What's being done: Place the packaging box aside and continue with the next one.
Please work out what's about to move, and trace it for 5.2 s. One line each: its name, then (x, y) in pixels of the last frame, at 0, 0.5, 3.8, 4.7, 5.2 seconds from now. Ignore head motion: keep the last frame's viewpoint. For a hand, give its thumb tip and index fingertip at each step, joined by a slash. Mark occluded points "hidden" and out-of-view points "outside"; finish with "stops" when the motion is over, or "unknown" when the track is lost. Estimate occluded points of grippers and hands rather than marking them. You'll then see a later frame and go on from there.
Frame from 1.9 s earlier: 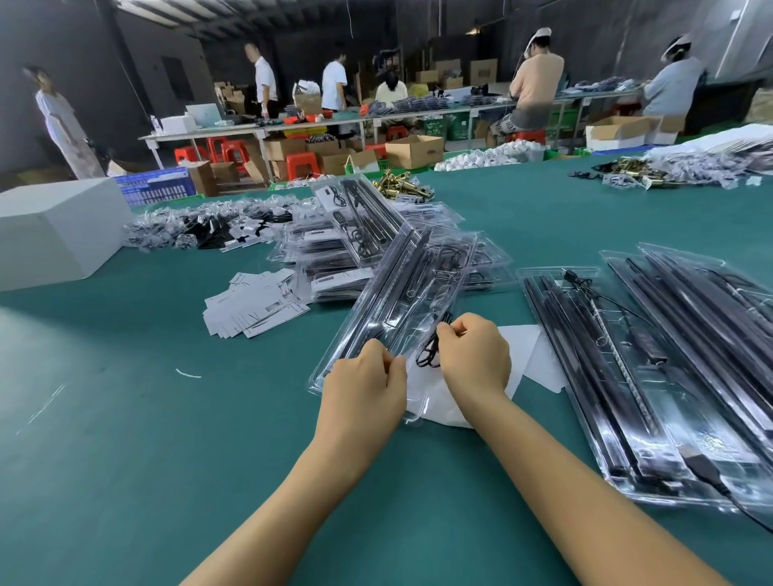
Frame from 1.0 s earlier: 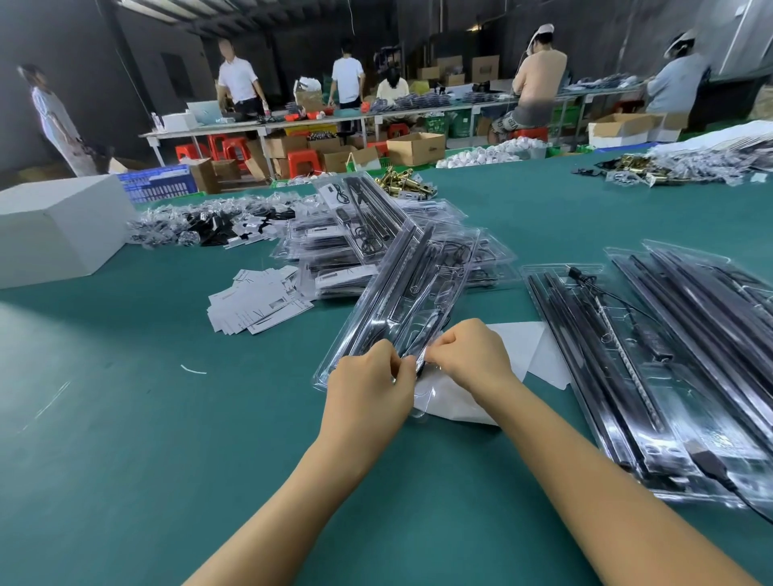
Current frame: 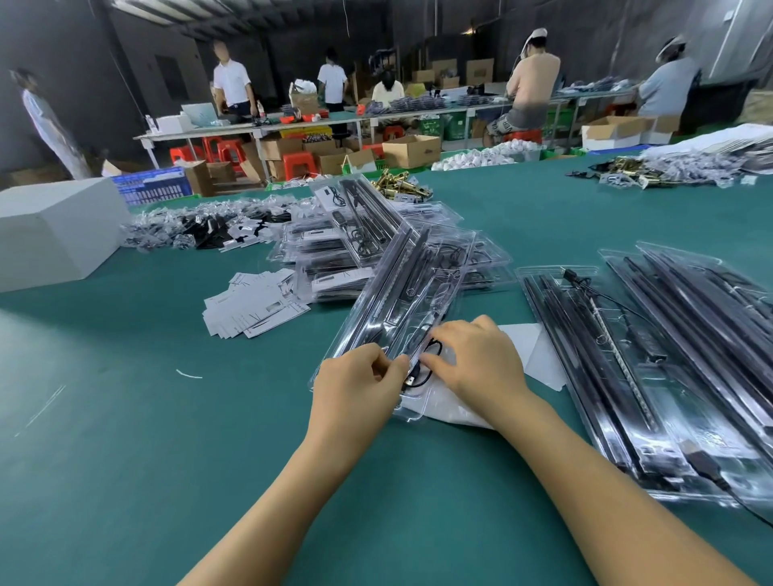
clear blister pack with black light kit: (394, 318) (397, 314) (465, 297) (462, 301) (460, 302)
small white printed card: hidden hidden (352, 309) (439, 289) (458, 302)
left hand: (400, 353)/(382, 386) (417, 362)/(405, 377) (398, 378)/(390, 372) (402, 381)/(392, 361) (403, 376)/(397, 358)
right hand: (417, 347)/(425, 323) (434, 344)/(426, 334) (361, 278)/(351, 281) (453, 295)/(438, 289) (451, 315)/(457, 308)

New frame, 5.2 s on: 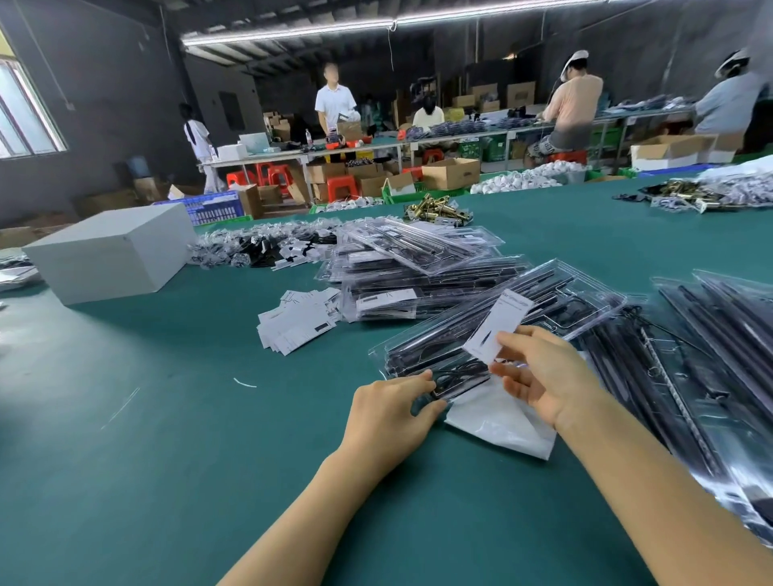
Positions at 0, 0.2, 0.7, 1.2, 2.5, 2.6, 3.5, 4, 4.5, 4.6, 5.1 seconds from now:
small white printed card: (499, 326) (541, 318) (511, 370) (497, 367) (475, 381) (473, 382) (467, 374) stops
left hand: (443, 396)/(438, 378) (447, 410)/(438, 403) (443, 399)/(427, 397) (440, 402)/(430, 399) (428, 367)/(407, 388) (427, 367)/(408, 388) (431, 369)/(420, 383) (430, 374)/(427, 388) (432, 379)/(430, 391) (433, 378)/(429, 391) (447, 406)/(440, 401)
right hand: (492, 339)/(498, 332) (530, 328)/(534, 328) (510, 377)/(505, 376) (509, 368)/(502, 379) (484, 387)/(489, 384) (482, 387)/(489, 383) (479, 364)/(499, 374) (466, 385)/(492, 402) (459, 381)/(491, 377) (458, 378)/(493, 376) (466, 379)/(495, 387)

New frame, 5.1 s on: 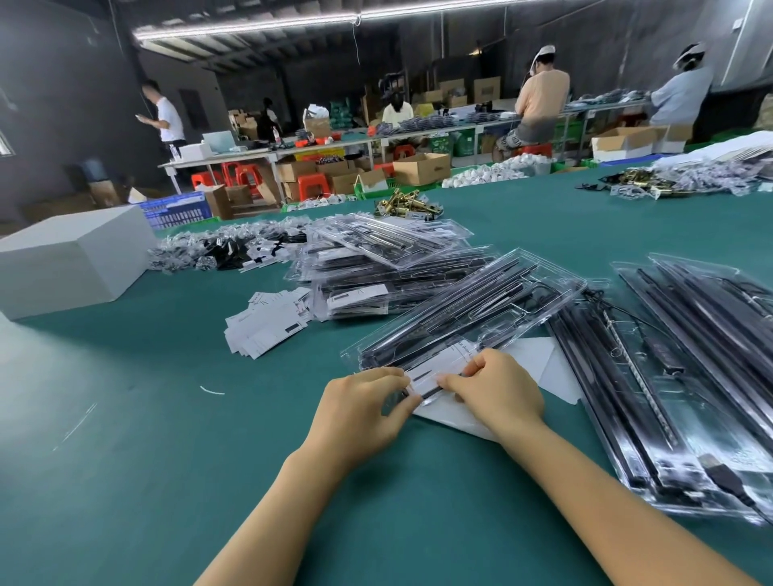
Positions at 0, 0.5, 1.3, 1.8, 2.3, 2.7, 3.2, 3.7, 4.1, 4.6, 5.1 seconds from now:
clear blister pack with black light kit: (465, 319) (465, 320) (467, 319) (463, 314) (459, 314) (461, 317) (489, 265) (475, 284) (467, 295) (464, 314) (479, 267)
coiled black cable: hidden hidden hidden hidden hidden hidden (429, 328) (407, 344) (395, 351) (395, 344) (395, 336)
small white printed card: (442, 367) (442, 369) (440, 360) (445, 351) (446, 356) (452, 361) (465, 327) (441, 343) (432, 350) (430, 353) (428, 340)
left hand: (419, 400)/(412, 395) (423, 413)/(405, 403) (406, 385)/(403, 385) (418, 379)/(417, 386) (430, 390)/(431, 383) (439, 403)/(430, 404) (402, 350)/(380, 344) (389, 367)/(400, 379) (378, 369)/(386, 386) (380, 375)/(380, 387) (369, 358)/(380, 355)
right hand: (439, 371)/(467, 378) (466, 379)/(471, 378) (467, 362)/(477, 356) (477, 347)/(475, 353) (471, 348)/(470, 355) (452, 344)/(469, 361) (472, 325)/(494, 320) (447, 341)/(468, 334) (440, 347)/(461, 342) (436, 350)/(461, 349) (436, 343)/(458, 337)

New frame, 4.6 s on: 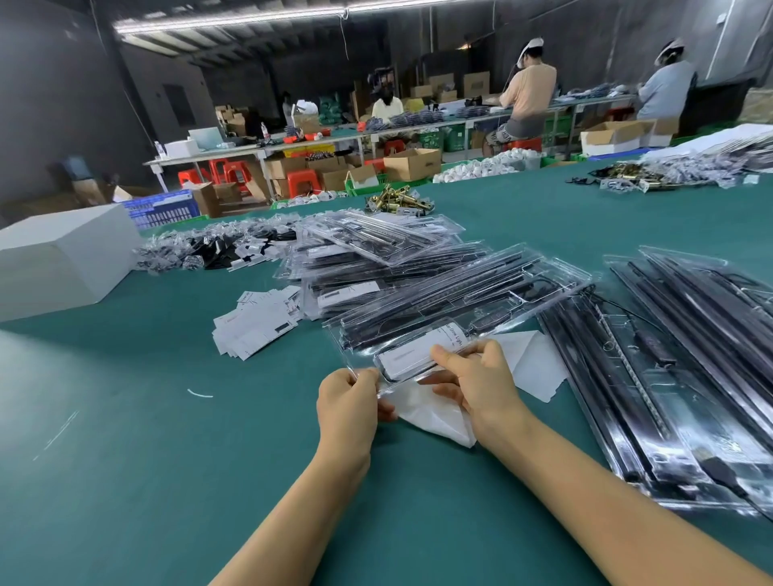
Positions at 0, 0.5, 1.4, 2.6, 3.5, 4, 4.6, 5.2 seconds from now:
clear blister pack with black light kit: (457, 312) (471, 263) (470, 275) (388, 296) (376, 204) (378, 194) (309, 254) (312, 249)
coiled black cable: (387, 343) (387, 335) (382, 334) hidden (408, 318) (414, 314) (412, 340) (415, 337)
small white printed card: (423, 352) (421, 339) (418, 339) (419, 320) (425, 289) (432, 285) (408, 302) (411, 299)
left hand: (372, 375)/(373, 387) (361, 358)/(372, 355) (357, 357)/(368, 348) (397, 369)/(396, 377) (410, 366)/(396, 357) (420, 360)/(409, 353) (394, 367)/(368, 336) (394, 360)/(370, 334)
right hand: (429, 348)/(454, 347) (429, 341)/(451, 335) (427, 345)/(450, 333) (413, 354)/(419, 320) (416, 359)/(420, 348) (423, 352)/(430, 339) (433, 358)/(435, 345) (437, 358)/(439, 348)

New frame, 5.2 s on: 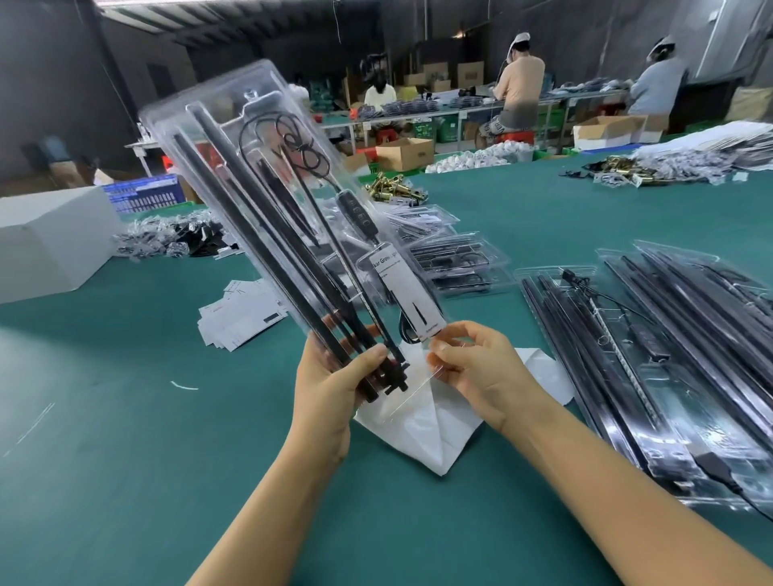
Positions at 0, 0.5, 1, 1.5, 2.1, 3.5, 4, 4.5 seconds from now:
clear blister pack with black light kit: (302, 236) (314, 246) (303, 260) (306, 249) (283, 288) (305, 323) (308, 337) (324, 352)
small white printed card: (405, 290) (418, 297) (401, 294) (408, 299) (368, 285) hidden hidden hidden
white label backing sheet: (444, 411) (444, 411) (444, 411) (444, 411) (444, 411) (444, 411) (430, 360) (436, 365)
barcode sticker: hidden hidden hidden hidden hidden hidden (464, 399) (460, 378)
left hand: (386, 353)/(362, 326) (397, 357)/(377, 331) (381, 354)/(364, 333) (389, 356)/(366, 330) (346, 329)/(334, 319) (267, 335)/(253, 337) (288, 350)/(283, 350) (308, 373)/(309, 372)
right hand: (431, 350)/(432, 341) (439, 358)/(437, 344) (428, 358)/(431, 342) (429, 361)/(433, 346) (423, 361)/(408, 308) (456, 303)/(453, 356) (447, 316)/(446, 322) (475, 317)/(473, 324)

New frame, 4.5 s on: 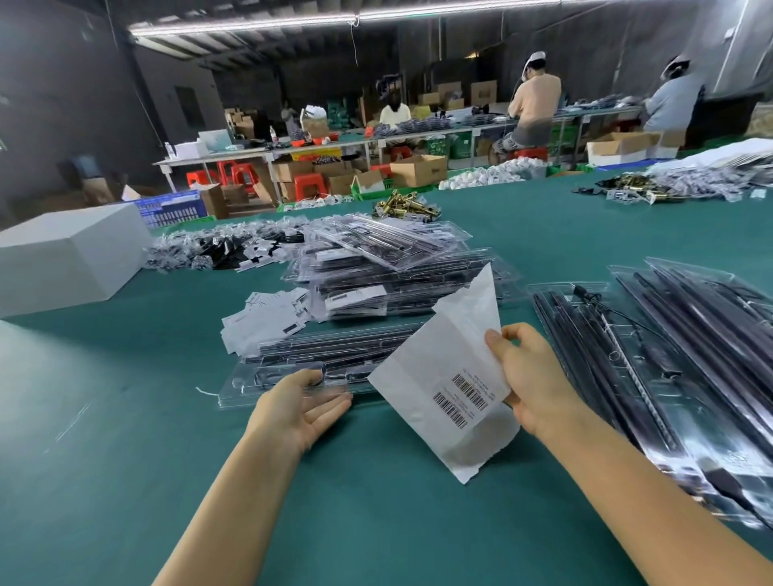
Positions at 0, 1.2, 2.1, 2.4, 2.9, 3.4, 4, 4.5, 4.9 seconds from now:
clear blister pack with black light kit: (344, 360) (361, 360) stops
white label backing sheet: (449, 375) (436, 411) (421, 409) (407, 392) (415, 395) (417, 397) (420, 408) (423, 390) (426, 399)
barcode sticker: (472, 389) (435, 383) (420, 348) (417, 358) (426, 351) (427, 355) (424, 363) (439, 362) (444, 333)
left hand: (326, 381)/(327, 380) (392, 383)/(387, 376) (403, 377)/(399, 359) (403, 368)/(406, 366) (409, 366)/(415, 365) (414, 365)/(423, 366) (412, 368)/(423, 369) (410, 366)/(420, 365) (388, 359)/(397, 350)
right hand: (487, 331)/(486, 337) (465, 319)/(467, 335) (422, 370)/(435, 337) (411, 386)/(416, 355) (418, 370)/(423, 363) (418, 371)/(422, 361) (419, 367)/(419, 364) (433, 354)/(430, 355) (455, 337)/(455, 333)

